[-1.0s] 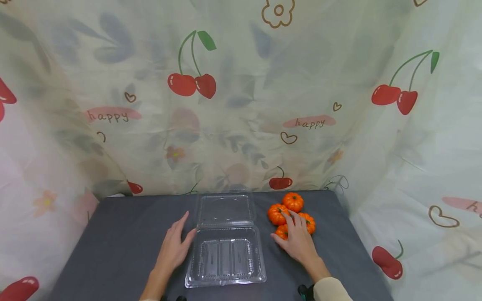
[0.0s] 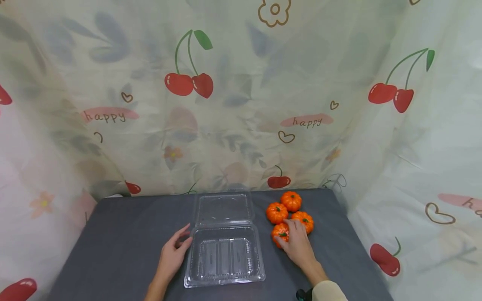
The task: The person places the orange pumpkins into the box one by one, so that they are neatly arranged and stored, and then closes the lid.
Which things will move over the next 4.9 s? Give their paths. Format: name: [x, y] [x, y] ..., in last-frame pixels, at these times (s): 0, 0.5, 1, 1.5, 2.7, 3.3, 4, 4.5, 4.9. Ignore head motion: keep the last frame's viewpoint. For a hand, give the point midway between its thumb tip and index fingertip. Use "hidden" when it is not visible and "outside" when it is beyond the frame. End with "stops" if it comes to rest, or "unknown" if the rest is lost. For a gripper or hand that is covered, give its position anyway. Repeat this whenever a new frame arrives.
small orange pumpkin: [280, 234] [279, 235] [278, 236] [276, 238] [260, 219] [248, 223] [242, 235] [240, 239] [239, 240]
right hand: [278, 226] [275, 229] [272, 229] [274, 226] [260, 210] [249, 219] [242, 233] [240, 236] [238, 237]

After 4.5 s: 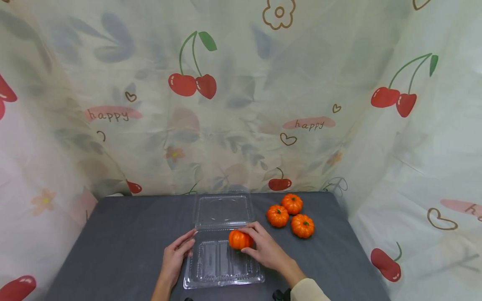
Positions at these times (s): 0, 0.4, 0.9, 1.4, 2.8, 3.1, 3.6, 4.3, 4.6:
right hand: [240, 237] [239, 238] [238, 239] [237, 240] [254, 217] [260, 212] [268, 213] stops

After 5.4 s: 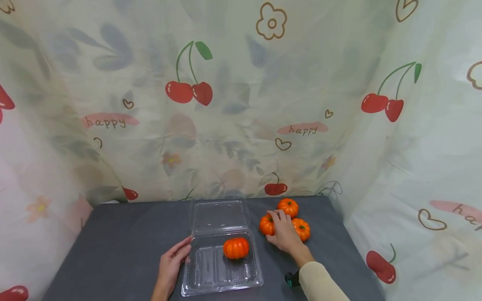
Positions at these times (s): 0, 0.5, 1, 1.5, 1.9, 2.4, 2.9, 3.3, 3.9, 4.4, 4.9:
small orange pumpkin: [269, 224] [268, 224] [267, 223] [263, 224] [254, 230] [249, 240] [245, 254] [243, 262] [242, 266] [243, 269] [242, 271]
right hand: [266, 220] [266, 218] [266, 217] [259, 215] [252, 225] [247, 232] [243, 243] [241, 252] [239, 257] [239, 262] [238, 266]

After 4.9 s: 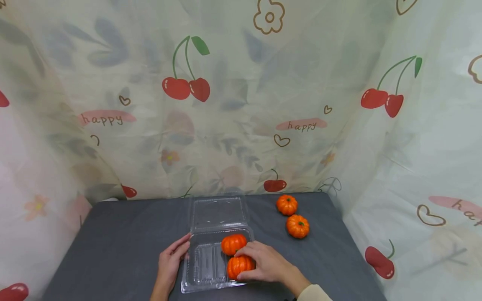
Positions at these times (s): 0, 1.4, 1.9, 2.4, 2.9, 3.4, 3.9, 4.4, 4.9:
right hand: [237, 263] [241, 237] [250, 228] [265, 221] [281, 218] [294, 216] [299, 217] [297, 219] [292, 223]

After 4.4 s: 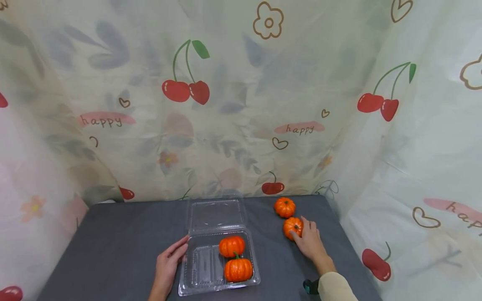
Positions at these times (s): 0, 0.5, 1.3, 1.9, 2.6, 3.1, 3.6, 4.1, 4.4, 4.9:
small orange pumpkin: [293, 228] [292, 231] [286, 233] [276, 225] [257, 218] [243, 220] [226, 225] [215, 230] [210, 233] [205, 240]
right hand: [295, 221] [290, 226] [284, 224] [275, 217] [257, 213] [245, 215] [228, 220] [217, 226] [213, 229] [207, 233]

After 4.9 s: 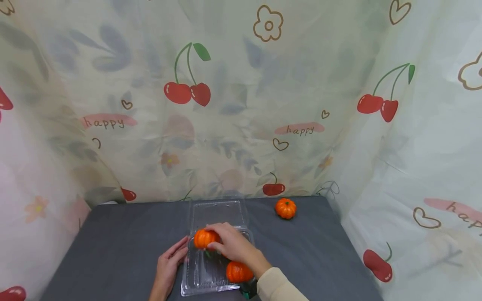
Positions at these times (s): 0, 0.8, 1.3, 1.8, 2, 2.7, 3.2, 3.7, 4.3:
small orange pumpkin: [206, 240] [204, 248] [203, 250] [202, 254] stops
right hand: [208, 233] [206, 244] [205, 247] [206, 249] [207, 250] [205, 248] [208, 233] unknown

